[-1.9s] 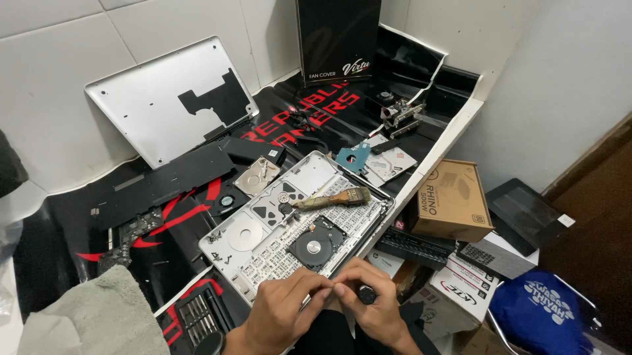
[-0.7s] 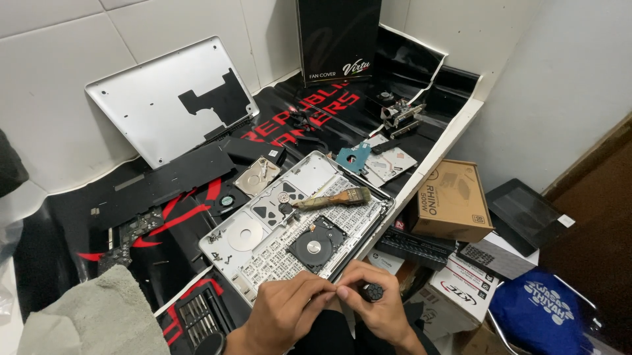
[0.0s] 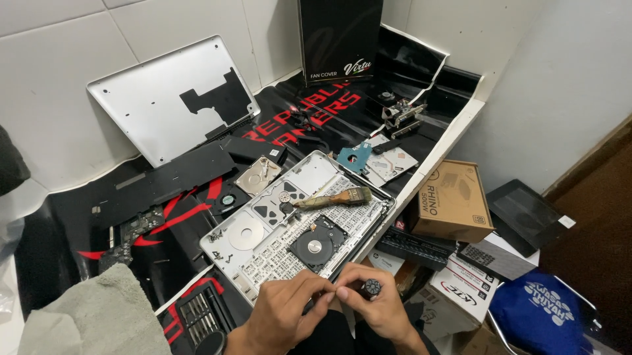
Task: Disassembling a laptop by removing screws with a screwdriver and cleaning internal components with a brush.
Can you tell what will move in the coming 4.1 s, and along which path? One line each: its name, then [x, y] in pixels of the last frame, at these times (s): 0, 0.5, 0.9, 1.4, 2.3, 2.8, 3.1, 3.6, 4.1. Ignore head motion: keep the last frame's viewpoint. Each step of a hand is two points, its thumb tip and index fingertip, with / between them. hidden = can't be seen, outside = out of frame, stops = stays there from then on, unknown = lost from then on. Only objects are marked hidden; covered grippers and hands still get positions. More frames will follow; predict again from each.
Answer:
black precision screwdriver: [370, 288] [371, 288] [371, 288] [371, 289] [379, 285] [381, 284] [381, 284] [380, 283] [343, 220]
left hand: [332, 292]/[328, 288] [333, 292]/[329, 287] [332, 291]/[328, 287] [333, 293]/[330, 288] [335, 300]/[340, 276] [335, 301]/[342, 277] [335, 300]/[342, 276] [333, 298]/[340, 274] [324, 284]/[313, 256]
right hand: [337, 285]/[335, 292] [337, 286]/[336, 293] [337, 286]/[335, 293] [337, 287]/[334, 293] [347, 278]/[343, 283] [346, 277]/[343, 281] [347, 278]/[343, 280] [346, 277]/[342, 279] [326, 225]/[325, 223]

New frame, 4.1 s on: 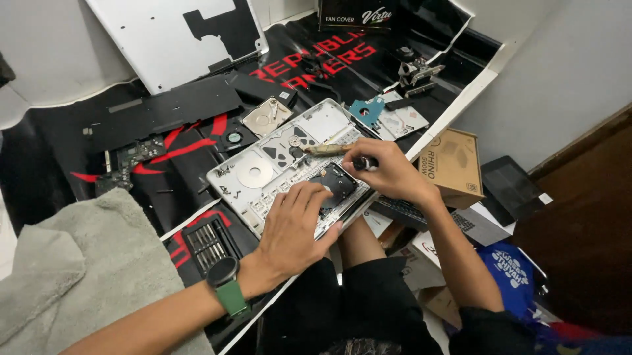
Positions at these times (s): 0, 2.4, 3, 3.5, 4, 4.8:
black precision screwdriver: [362, 163] [335, 108] [332, 106] [330, 103] [324, 156] [321, 157]
right hand: [344, 167]/[344, 164] [341, 112]/[330, 107] [339, 108]/[327, 103] [343, 101]/[321, 103] [314, 136]/[310, 152] [312, 141]/[300, 150]

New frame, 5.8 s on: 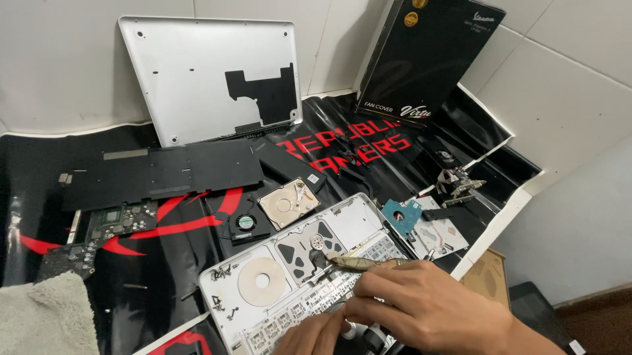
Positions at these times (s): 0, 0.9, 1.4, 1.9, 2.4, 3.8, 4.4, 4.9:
black precision screwdriver: [375, 338] [373, 344] [375, 345] [380, 344] [382, 343] [383, 347] stops
right hand: [366, 314]/[344, 307] [366, 341]/[344, 310] [366, 329]/[340, 308] [363, 317]/[350, 306] [369, 315]/[350, 307] [367, 321]/[351, 308] [364, 321]/[354, 309] [372, 321]/[356, 309]

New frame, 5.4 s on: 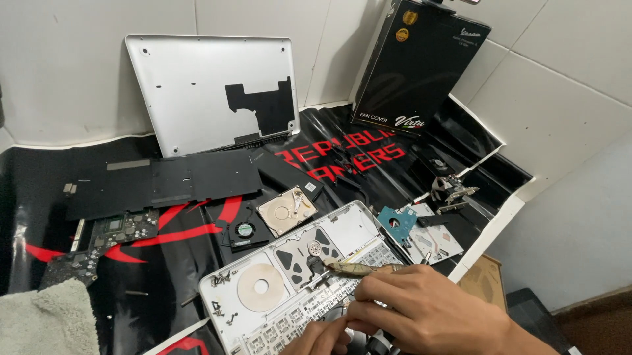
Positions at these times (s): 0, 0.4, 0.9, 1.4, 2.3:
right hand: [363, 318]/[355, 311] [365, 322]/[352, 311] [368, 340]/[350, 316] [369, 330]/[352, 312] [367, 342]/[350, 317]

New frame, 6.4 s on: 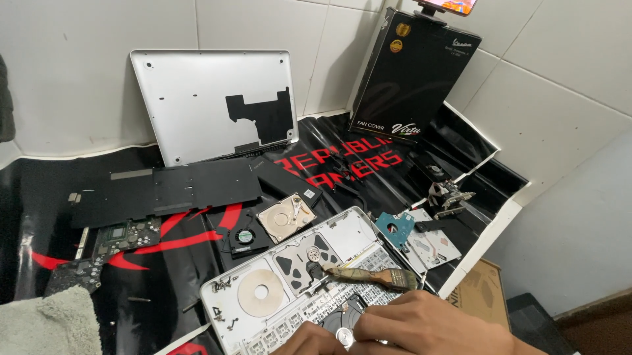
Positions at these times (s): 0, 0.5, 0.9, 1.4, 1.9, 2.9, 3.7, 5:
right hand: [360, 347]/[368, 347] [357, 346]/[361, 342] [362, 351]/[340, 342] [348, 351]/[341, 336] [350, 346]/[339, 333] [356, 354]/[342, 337] [357, 351]/[347, 340] [351, 347]/[347, 336]

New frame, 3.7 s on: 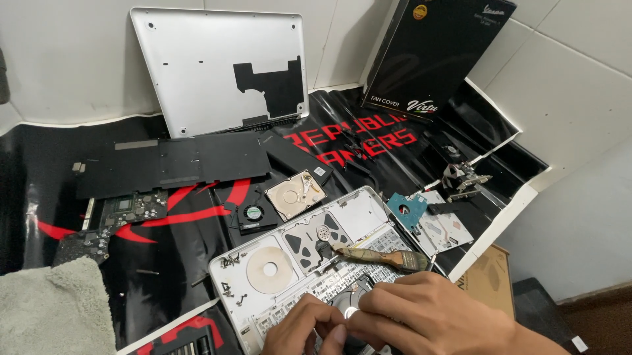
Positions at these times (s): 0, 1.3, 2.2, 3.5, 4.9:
left hand: [343, 324]/[344, 329] [344, 323]/[346, 329] [345, 325]/[346, 330] [341, 319]/[344, 328] [347, 328]/[355, 313]
right hand: [370, 334]/[359, 322] [364, 330]/[360, 319] [362, 333]/[359, 321] [364, 333]/[360, 319] [375, 326]/[362, 308]

